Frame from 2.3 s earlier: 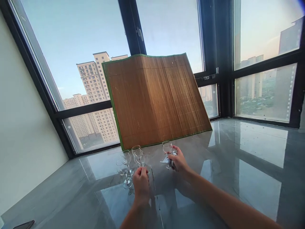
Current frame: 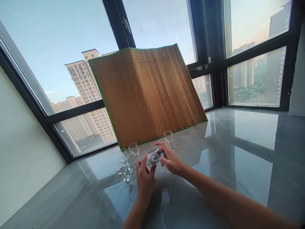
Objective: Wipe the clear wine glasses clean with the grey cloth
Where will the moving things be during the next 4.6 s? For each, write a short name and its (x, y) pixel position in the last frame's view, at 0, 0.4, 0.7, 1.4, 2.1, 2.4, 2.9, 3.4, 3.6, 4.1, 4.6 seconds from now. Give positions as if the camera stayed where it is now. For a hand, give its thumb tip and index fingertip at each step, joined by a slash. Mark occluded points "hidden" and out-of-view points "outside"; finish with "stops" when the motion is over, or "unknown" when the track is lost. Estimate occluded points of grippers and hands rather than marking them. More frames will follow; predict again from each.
grey cloth: (156, 156) (158, 153) (156, 156) (159, 160) (163, 145) (158, 157) (156, 162) (158, 154) (156, 162) (155, 165) (164, 154)
clear wine glass: (151, 158) (151, 158) (150, 158) (150, 160) (146, 159) (147, 158) (135, 159) (144, 159) (147, 160) (148, 158) (158, 152)
left hand: (153, 163)/(147, 155) (152, 163)/(146, 154) (151, 163)/(146, 154) (152, 163)/(147, 154) (140, 157)/(147, 157) (141, 157)/(149, 159) (137, 155)/(143, 160) (151, 159)/(150, 158) (154, 161)/(153, 157) (147, 158)/(160, 158) (143, 159)/(144, 164)
right hand: (161, 158)/(155, 146) (163, 150)/(162, 138) (163, 156)/(156, 148) (164, 168)/(152, 149) (164, 150)/(163, 141) (159, 163)/(156, 149) (159, 168)/(154, 154) (160, 159)/(158, 147) (158, 167)/(153, 152) (155, 172)/(150, 157) (160, 160)/(161, 150)

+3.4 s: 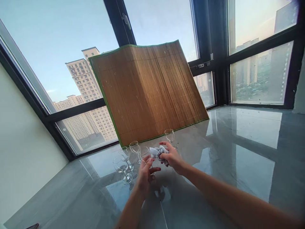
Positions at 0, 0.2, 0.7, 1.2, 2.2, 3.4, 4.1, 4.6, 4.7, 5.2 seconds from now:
grey cloth: (159, 152) (157, 160) (157, 163) (165, 152) (168, 147) (161, 158) (154, 174) (157, 159) (159, 155) (157, 164)
clear wine glass: (145, 157) (148, 158) (149, 157) (159, 150) (160, 141) stops
clear wine glass: (121, 169) (121, 169) (121, 169) (121, 169) (121, 167) (128, 160) (131, 161) (138, 161) (144, 161) (148, 165)
left hand: (152, 157)/(151, 156) (155, 159)/(155, 155) (148, 156)/(161, 157) (144, 157)/(146, 162) (114, 167)/(115, 168) (125, 160)/(128, 156) (125, 160)/(128, 156) (138, 157)/(143, 158) (141, 157)/(146, 159) (149, 159)/(153, 164)
right hand: (161, 157)/(159, 145) (159, 165)/(155, 150) (156, 170)/(151, 156) (161, 158)/(162, 148) (166, 149)/(168, 137) (169, 162)/(158, 151) (161, 181)/(145, 153) (161, 165)/(154, 144) (162, 161)/(156, 143) (159, 172)/(150, 154)

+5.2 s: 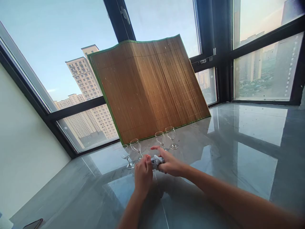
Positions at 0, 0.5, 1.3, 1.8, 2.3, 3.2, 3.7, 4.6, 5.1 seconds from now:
grey cloth: (157, 162) (157, 159) (158, 158) (158, 151) (159, 149) (152, 179) (151, 177) (163, 158) (164, 156)
clear wine glass: (149, 163) (148, 163) (137, 156) (142, 156) (148, 159) (150, 155) (153, 152) (173, 144) (173, 141)
left hand: (149, 157)/(153, 162) (144, 155)/(151, 159) (128, 153)/(140, 152) (141, 151)/(143, 149) (150, 155)/(148, 151) (126, 159)/(121, 160) (132, 156)/(127, 155) stops
right hand: (160, 170)/(150, 151) (160, 165)/(151, 146) (161, 164)/(156, 147) (160, 157)/(158, 142) (161, 157)/(159, 139) (161, 182)/(146, 162) (159, 181)/(149, 165) (169, 166)/(165, 149) (169, 164)/(166, 150)

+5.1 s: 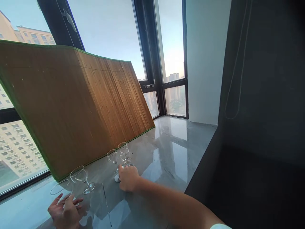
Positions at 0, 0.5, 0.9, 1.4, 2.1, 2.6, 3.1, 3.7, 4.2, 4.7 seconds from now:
grey cloth: (117, 177) (100, 174) (94, 179) (92, 180) (89, 186) (91, 186) (91, 187) (88, 190) (89, 189) (91, 188)
clear wine glass: (63, 194) (67, 195) (71, 197) (70, 197) (71, 199) (73, 198) (75, 199) stops
right hand: (122, 184)/(120, 169) (100, 181)/(99, 161) (95, 188)/(93, 171) (93, 189)/(91, 174) (95, 181)/(92, 172) (94, 184)/(91, 173) (94, 185)/(90, 178) stops

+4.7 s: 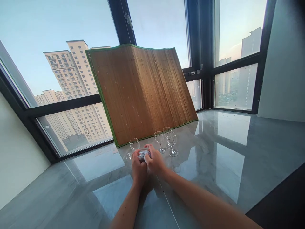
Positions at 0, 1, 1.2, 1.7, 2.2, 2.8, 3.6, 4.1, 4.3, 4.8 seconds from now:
grey cloth: (144, 155) (145, 154) (145, 154) (145, 154) (145, 154) (153, 145) (150, 155) (151, 150) (152, 148) (149, 145)
clear wine glass: (140, 155) (140, 157) (140, 157) (141, 157) (140, 156) (143, 152) (138, 150) (140, 149) stops
left hand: (144, 158)/(140, 150) (145, 158)/(142, 152) (145, 159)/(142, 152) (144, 159)/(142, 152) (144, 159)/(142, 152) (145, 157)/(140, 149) (141, 151)/(136, 150) (146, 151)/(140, 150) (146, 151)/(140, 149) (148, 154)/(145, 150)
right hand: (148, 155)/(144, 147) (147, 155)/(144, 148) (147, 155)/(145, 148) (147, 155)/(145, 148) (147, 154)/(144, 148) (152, 146)/(152, 139) (151, 155)/(150, 149) (150, 148)/(150, 143) (153, 146)/(153, 141) (152, 146)/(152, 139)

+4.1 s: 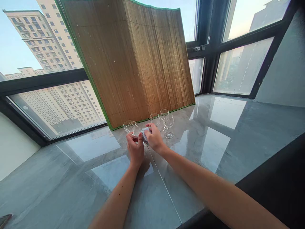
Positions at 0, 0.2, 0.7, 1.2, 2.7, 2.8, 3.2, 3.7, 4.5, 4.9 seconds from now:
grey cloth: (146, 133) (147, 130) (145, 127) (144, 127) (142, 132) (140, 132) (139, 134) (140, 133) (143, 131) (150, 123)
clear wine glass: (134, 131) (135, 131) (137, 131) (138, 131) (158, 125) (159, 125) (160, 125) (160, 125) (160, 125) hidden
clear wine glass: (128, 127) (128, 127) (128, 127) (128, 127) (128, 127) (128, 127) (128, 127) (131, 129) (136, 131) (142, 136)
left hand: (140, 133)/(134, 132) (141, 134)/(135, 132) (143, 137)/(140, 133) (144, 137)/(141, 134) (153, 144)/(150, 138) unknown
right hand: (146, 131)/(145, 126) (149, 128)/(148, 123) (148, 127)/(147, 120) (147, 128)/(147, 121) (141, 134)/(139, 127) (140, 134)/(138, 128) (140, 135)/(137, 129) (140, 135)/(138, 128) (143, 132)/(142, 125) (150, 126)/(148, 118)

